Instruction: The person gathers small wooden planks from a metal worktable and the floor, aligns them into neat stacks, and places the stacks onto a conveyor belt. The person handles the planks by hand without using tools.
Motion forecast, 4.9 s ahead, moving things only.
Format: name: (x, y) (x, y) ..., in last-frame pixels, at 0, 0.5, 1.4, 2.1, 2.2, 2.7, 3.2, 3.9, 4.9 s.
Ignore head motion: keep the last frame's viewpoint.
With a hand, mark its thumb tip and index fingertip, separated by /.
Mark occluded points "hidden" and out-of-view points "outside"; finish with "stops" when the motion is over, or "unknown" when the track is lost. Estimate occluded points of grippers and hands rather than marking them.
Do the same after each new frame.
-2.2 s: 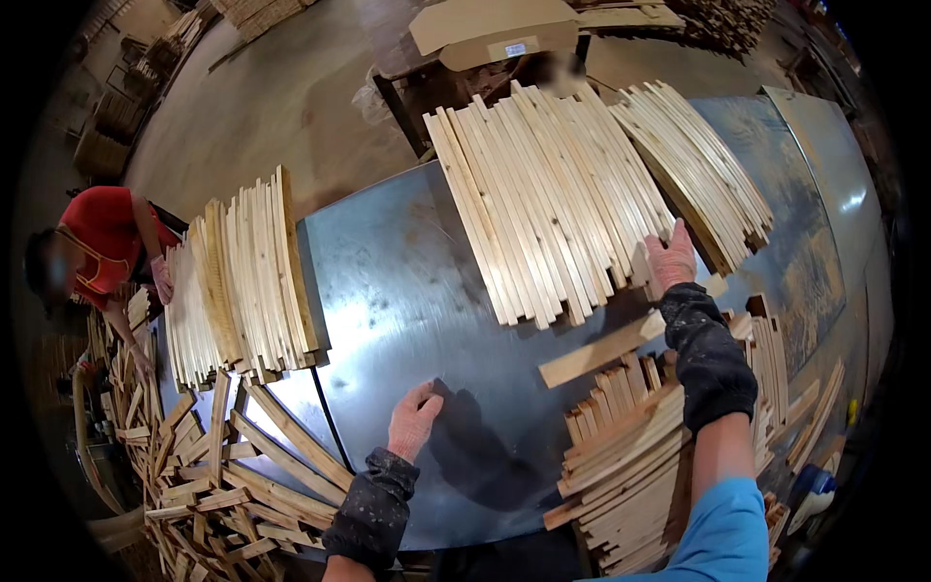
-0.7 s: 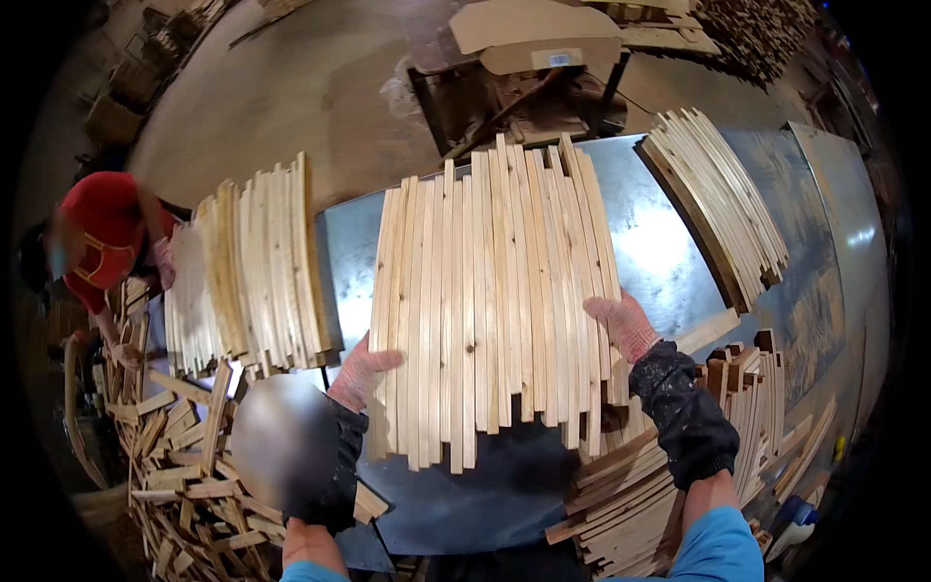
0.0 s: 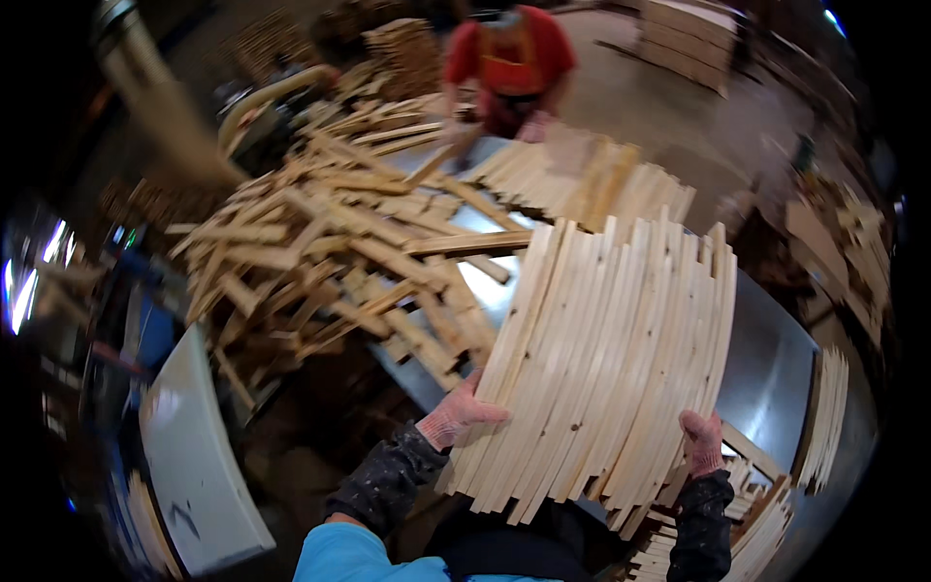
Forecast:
bundle of pale wooden planks: (604, 364) (312, 459) (183, 479) (165, 400) (165, 395) (150, 392) (150, 388) (150, 383) (117, 388)
single tan wooden plank: hidden hidden hidden hidden hidden (150, 395) (150, 376) (139, 399) (125, 386)
left hand: (505, 416)/(510, 372) (273, 537)/(269, 491) (175, 508)/(181, 492) (146, 416)/(156, 404) (145, 409)/(155, 398) (146, 403)/(152, 391) (144, 408)/(153, 396) (147, 404)/(153, 391) (114, 379)/(116, 388)
right hand: (683, 420)/(684, 395) (438, 540)/(464, 475) (194, 482)/(201, 467) (173, 392)/(187, 383) (174, 384)/(189, 378) (147, 412)/(143, 393) (155, 413)/(153, 398) (135, 418)/(143, 401) (129, 425)/(122, 403)

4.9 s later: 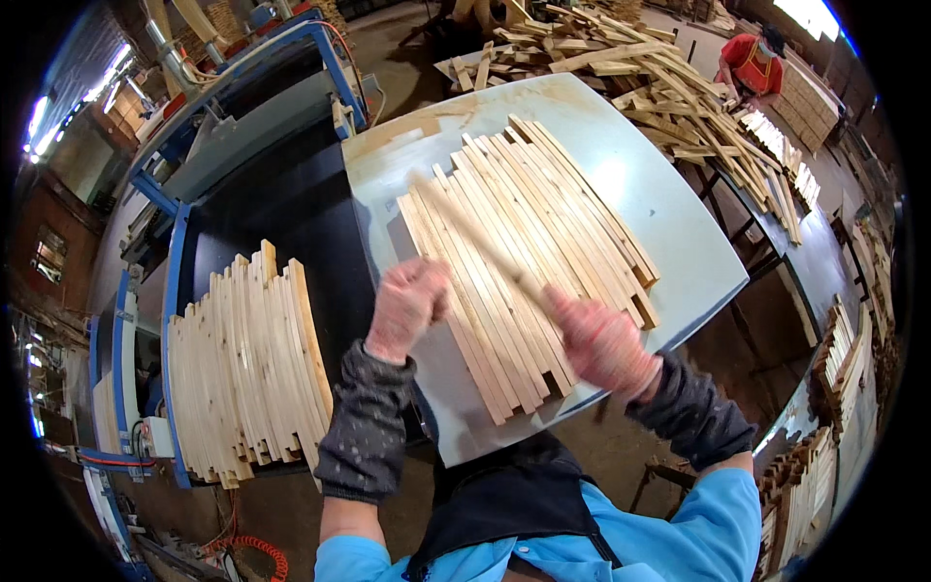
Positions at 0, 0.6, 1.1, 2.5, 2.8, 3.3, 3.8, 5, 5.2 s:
bundle of pale wooden planks: (521, 259) (521, 259) (480, 280) (344, 348) (344, 348) (344, 348) (344, 348) hidden hidden
single tan wooden plank: (502, 262) (654, 239) (652, 246) (652, 246) (652, 246) (652, 246) (652, 246) (676, 392) (720, 477)
narrow bunch of pale wooden planks: hidden hidden hidden (368, 320) (403, 310) (423, 251) (478, 286) (546, 327) (546, 327)
left hand: (444, 269)/(444, 295) (409, 379)/(407, 389) (489, 397)/(458, 352) (201, 451)/(182, 445) (168, 442)/(143, 447) (159, 437)/(147, 434) (194, 455)/(184, 446) (523, 434)/(536, 405) (564, 462)/(577, 441)
right hand: (578, 330)/(554, 286) (679, 268)/(688, 242) (559, 348)/(579, 314) (417, 313)/(436, 277) (466, 323)/(475, 280) (499, 297)/(512, 270) (512, 316)/(526, 281) (626, 463)/(632, 451) (635, 527)/(643, 522)

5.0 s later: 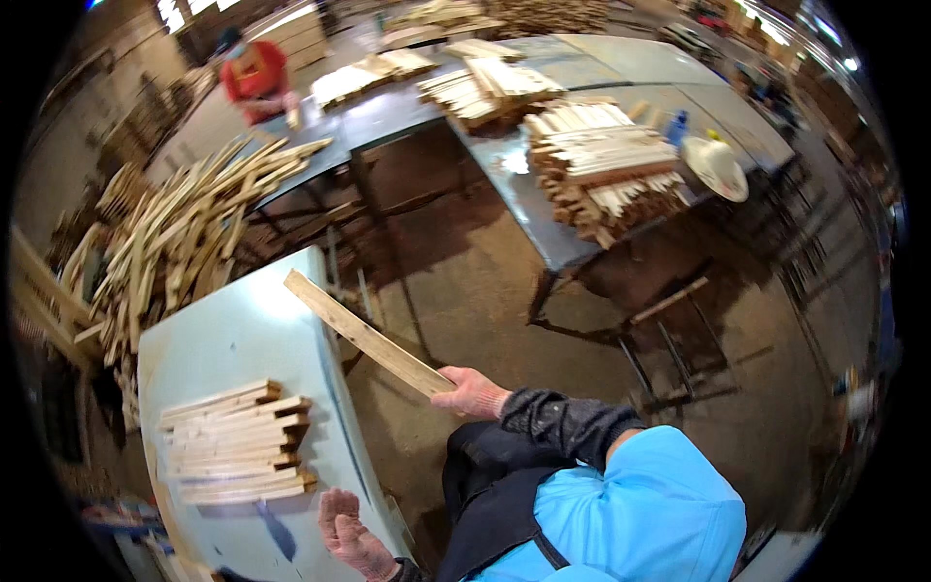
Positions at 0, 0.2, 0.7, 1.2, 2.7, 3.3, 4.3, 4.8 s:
single tan wooden plank: (367, 336) (486, 281) (670, 280) (635, 203) (589, 144) stops
left hand: (341, 519)/(325, 496) (387, 484)/(378, 461) (481, 421)/(478, 405) (501, 362)/(492, 356) (389, 184)/(388, 191) (365, 164)/(365, 173) (383, 97)/(371, 103) (383, 102)/(374, 107)
right hand: (433, 400)/(431, 384) (525, 387)/(529, 370) (626, 336)/(627, 336) (590, 220)/(604, 225) (447, 122)/(448, 125) (399, 126)/(405, 129) (392, 100)/(395, 90) (397, 99)/(406, 99)

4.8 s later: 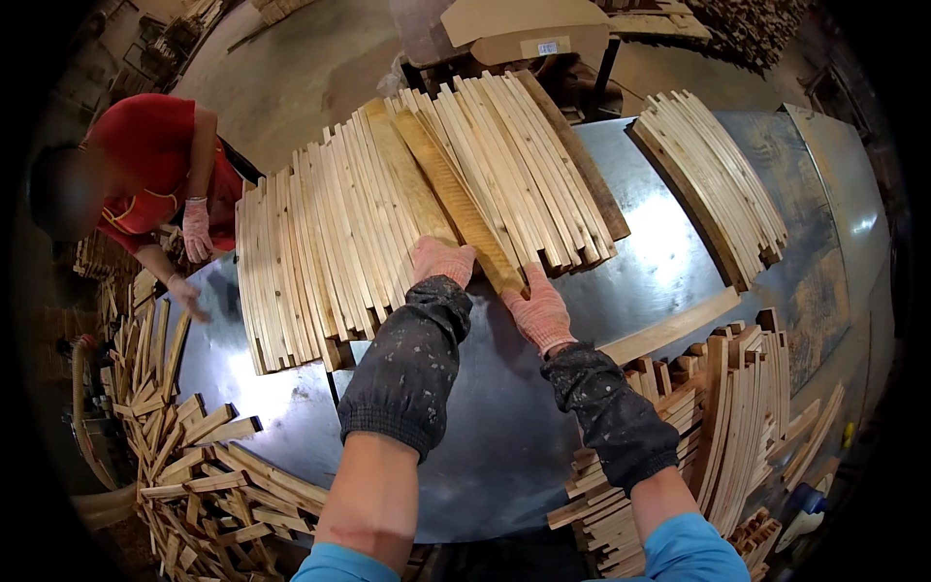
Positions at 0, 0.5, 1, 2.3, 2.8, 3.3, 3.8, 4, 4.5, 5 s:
pair of darker yellowish planks: (439, 196) (447, 297) (465, 411) outside outside hidden hidden hidden hidden hidden
wide bundle of pale wooden planks: (487, 182) (487, 182) (487, 182) (487, 182) (487, 182) (487, 182) (487, 182) (487, 182) (470, 199) (472, 192)
left hand: (460, 254)/(431, 250) (466, 377)/(471, 366) (467, 467)/(464, 449) (498, 547)/(500, 533) (534, 554)/(529, 537) (474, 516)/(472, 496) (457, 427)/(435, 402) (450, 353)/(419, 335) (424, 318)/(399, 318) (426, 323)/(394, 315)
right hand: (505, 294)/(530, 270) (471, 405)/(483, 371) (451, 490)/(471, 452) outside outside (701, 509)/(727, 484) (609, 320)/(632, 294) (608, 271)/(630, 254) (602, 227)/(623, 215) (591, 214)/(607, 203)

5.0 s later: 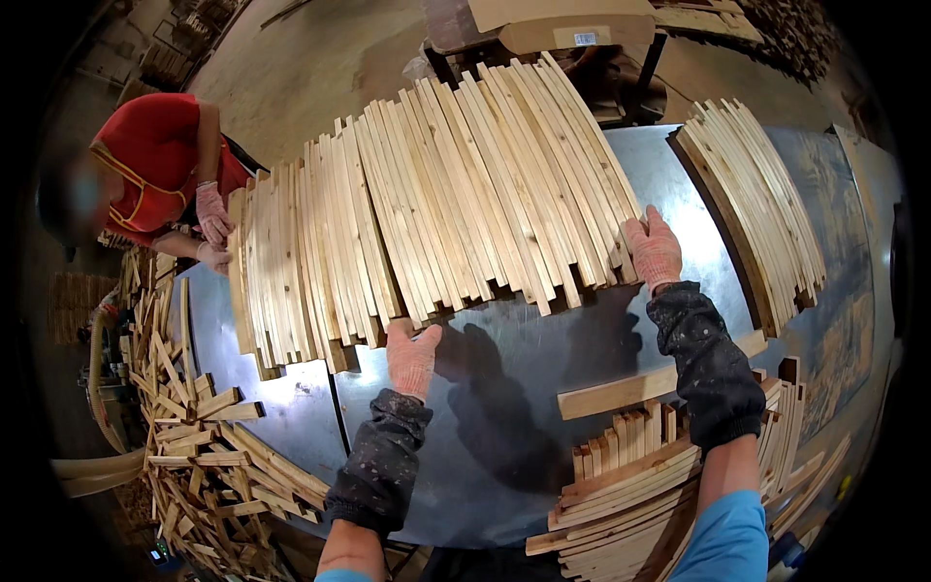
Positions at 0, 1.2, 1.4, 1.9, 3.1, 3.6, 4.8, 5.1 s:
wide bundle of pale wooden planks: (495, 189) (509, 270) (508, 275) (505, 287) outside outside (272, 581) outside
left hand: (435, 328)/(403, 315) (435, 346)/(414, 330) (435, 348)/(418, 323) (431, 363)/(417, 326) outside outside outside outside
right hand: (629, 223)/(648, 211) (621, 271)/(638, 247) (618, 275)/(634, 250) (619, 290)/(632, 258) outside/(422, 569) outside outside/(246, 573) outside/(251, 575)

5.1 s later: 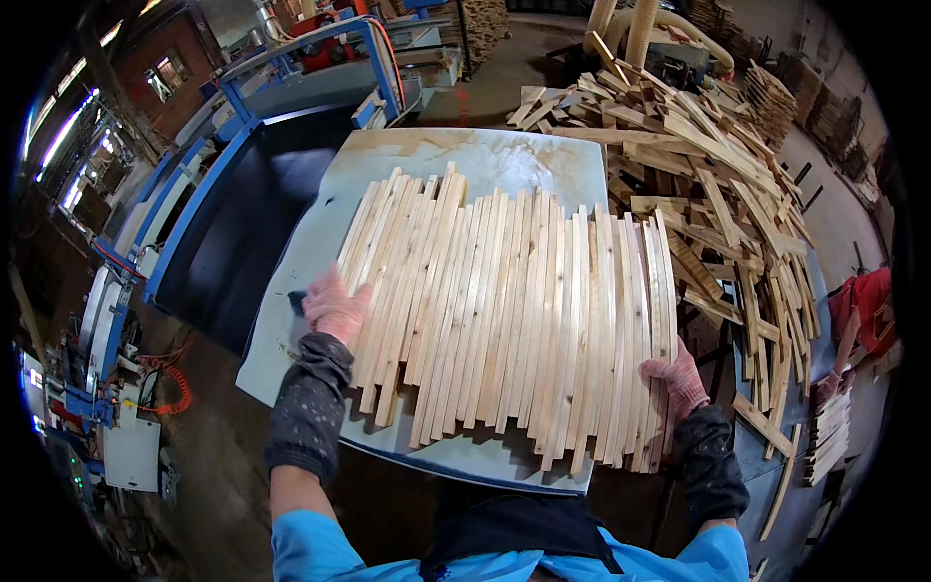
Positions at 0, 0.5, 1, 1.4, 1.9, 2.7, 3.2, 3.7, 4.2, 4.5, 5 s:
wide bundle of pale wooden planks: (545, 332) (471, 323) (365, 298) (284, 277) (272, 275) hidden hidden hidden hidden hidden hidden
small stack of pale wooden planks: (410, 284) (320, 277) (218, 248) (165, 237) (174, 231) hidden hidden hidden hidden hidden hidden
narrow bunch of pale wooden planks: (364, 262) (316, 264) (251, 249) (193, 245) (186, 237) hidden hidden hidden hidden hidden hidden
left hand: (365, 286)/(334, 265) (316, 289)/(292, 276) (261, 274)/(246, 264) (223, 272)/(210, 266) (214, 267)/(203, 254) (454, 532)/(471, 530) (555, 575)/(554, 571) (667, 550)/(664, 541) (702, 520)/(692, 517) (724, 525)/(716, 518) (728, 530)/(718, 524)
right hand: (645, 368)/(656, 331) (589, 359)/(601, 329) (465, 343)/(484, 318) (311, 301)/(338, 281) (282, 303)/(323, 294) (457, 545)/(456, 533) outside/(540, 579) (667, 574)/(658, 569) (730, 530)/(717, 526) (762, 526)/(750, 522) (756, 527)/(753, 528)

